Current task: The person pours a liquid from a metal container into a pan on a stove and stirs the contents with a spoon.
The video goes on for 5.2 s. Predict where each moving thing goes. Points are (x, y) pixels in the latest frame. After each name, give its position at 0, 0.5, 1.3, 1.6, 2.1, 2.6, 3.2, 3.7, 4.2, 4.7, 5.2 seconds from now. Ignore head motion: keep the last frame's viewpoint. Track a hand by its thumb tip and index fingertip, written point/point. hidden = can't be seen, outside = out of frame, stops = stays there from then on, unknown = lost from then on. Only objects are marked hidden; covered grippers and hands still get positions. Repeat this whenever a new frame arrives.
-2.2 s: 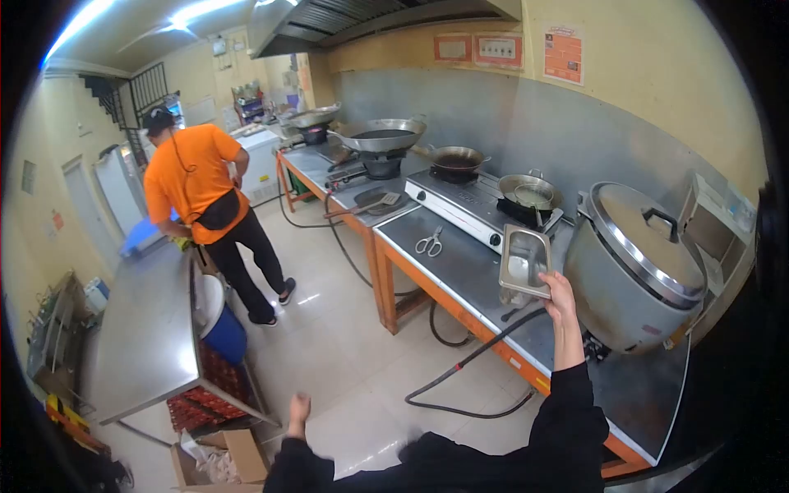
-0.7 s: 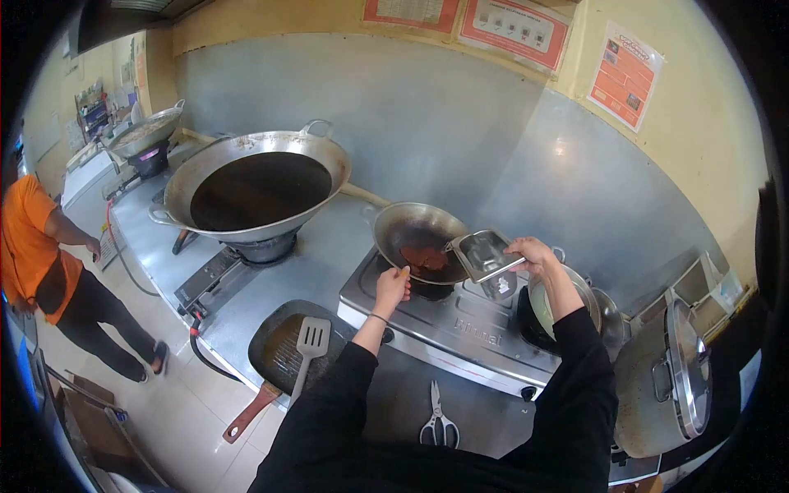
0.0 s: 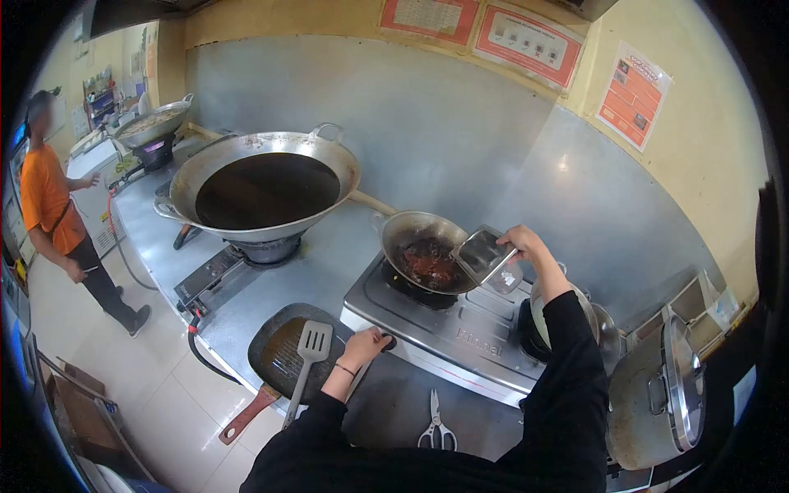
rectangular steel container: (486, 258) (468, 254) (475, 227) (470, 238) (481, 246) (524, 370) (486, 441) stops
black long-handled spoon: (558, 455) (558, 455) (558, 455) (558, 455) (558, 455) (558, 455) (563, 446) (553, 399) (446, 260) (451, 269) (454, 273)
left hand: (391, 338)/(379, 341) (389, 348)/(379, 346) (389, 342)/(382, 343) (382, 337)/(385, 349) (405, 288)/(396, 306) (411, 277)/(405, 293) (491, 397)/(489, 376) (386, 417)/(383, 401) (361, 425)/(356, 411) stops
right hand: (497, 239)/(501, 243) (476, 235)/(479, 238) (471, 260)/(469, 254) (471, 273)/(469, 267) (482, 276)/(483, 269) (548, 388)/(547, 386) (555, 453)/(557, 459) (573, 419)/(571, 412) (457, 261)/(462, 266) (459, 268)/(456, 268) (470, 271)/(471, 273)

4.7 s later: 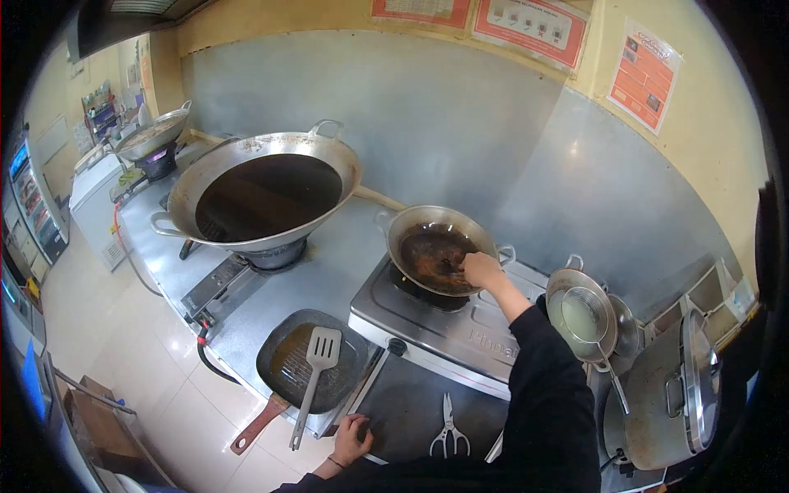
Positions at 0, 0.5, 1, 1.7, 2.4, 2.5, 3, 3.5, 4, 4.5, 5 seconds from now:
black long-handled spoon: (461, 267) (466, 270) (456, 244) (466, 254) (454, 273) (462, 269) (434, 244) (464, 266) (456, 250) (466, 272) (449, 250)
right hand: (469, 268)/(466, 267) (481, 271)/(482, 272) (462, 251)/(462, 251) (477, 257)/(469, 254) (471, 277)/(466, 276) (472, 271)/(465, 268) (447, 247)/(447, 248) (477, 268)/(477, 269) (463, 252)/(464, 255) (481, 273)/(479, 273) (460, 252)/(460, 253)

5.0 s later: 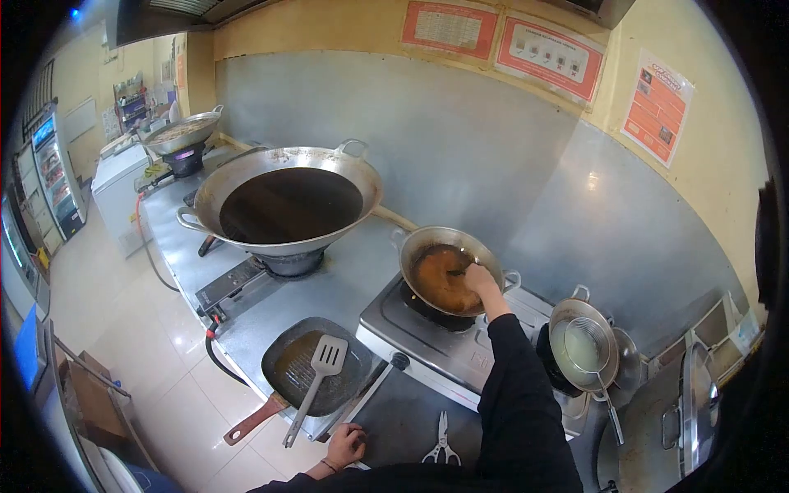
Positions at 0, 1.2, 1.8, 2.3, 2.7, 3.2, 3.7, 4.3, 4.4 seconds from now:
black long-handled spoon: (459, 272) (467, 290) (452, 279) (465, 295) (445, 283) (463, 258) (462, 287) (468, 286) (458, 290)
right hand: (470, 276)/(469, 277) (480, 294)/(481, 294) (462, 283)/(462, 285) (479, 294)/(477, 295) (460, 284)/(459, 283) (473, 257)/(473, 259) (474, 292)/(475, 295) (483, 292)/(478, 287) (474, 292)/(472, 290)

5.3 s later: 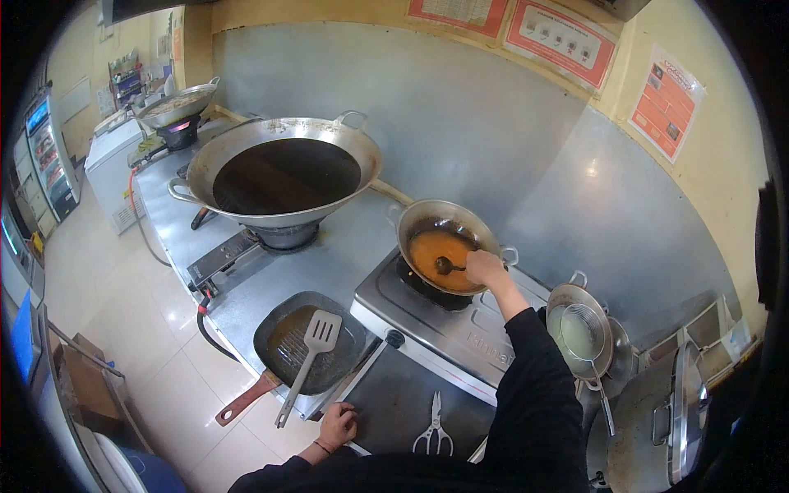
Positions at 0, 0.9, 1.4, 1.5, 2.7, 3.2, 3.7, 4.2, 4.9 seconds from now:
black long-handled spoon: (455, 267) (453, 271) (472, 274) (472, 278) (461, 266) (467, 275) (455, 271) (460, 274) hidden
right hand: (470, 269)/(471, 268) (464, 275)/(465, 274) (489, 275)/(483, 272) (488, 279)/(484, 277) (470, 269)/(470, 270) (481, 276)/(482, 276) (467, 275)/(467, 277) (474, 274)/(474, 274) (454, 253)/(460, 254)

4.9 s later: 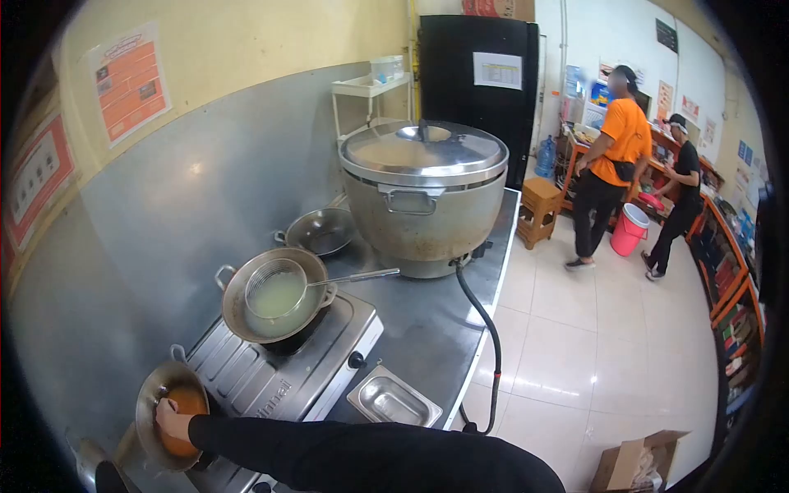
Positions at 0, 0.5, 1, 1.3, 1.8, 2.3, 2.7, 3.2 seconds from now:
black long-handled spoon: hidden hidden hidden hidden hidden (161, 417) (175, 428) (184, 419)
left hand: (323, 488)/(319, 485) (328, 476)/(323, 473) (327, 480)/(322, 477) (327, 479)/(322, 476) outside outside stops
right hand: (172, 420)/(174, 414) (186, 420)/(183, 415) (181, 418)/(178, 413) (187, 424)/(181, 416) (180, 401)/(177, 392) (169, 420)/(172, 417) (180, 425)/(184, 423) (186, 409)/(190, 415)

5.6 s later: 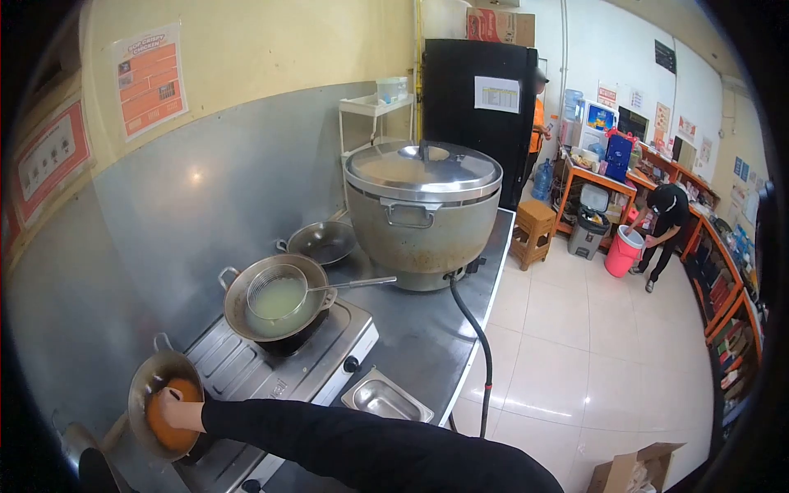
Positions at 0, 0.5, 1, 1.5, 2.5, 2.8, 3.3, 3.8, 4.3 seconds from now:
black long-handled spoon: hidden hidden hidden (182, 411) (179, 405) (186, 413) (188, 406) (182, 407) (167, 418)

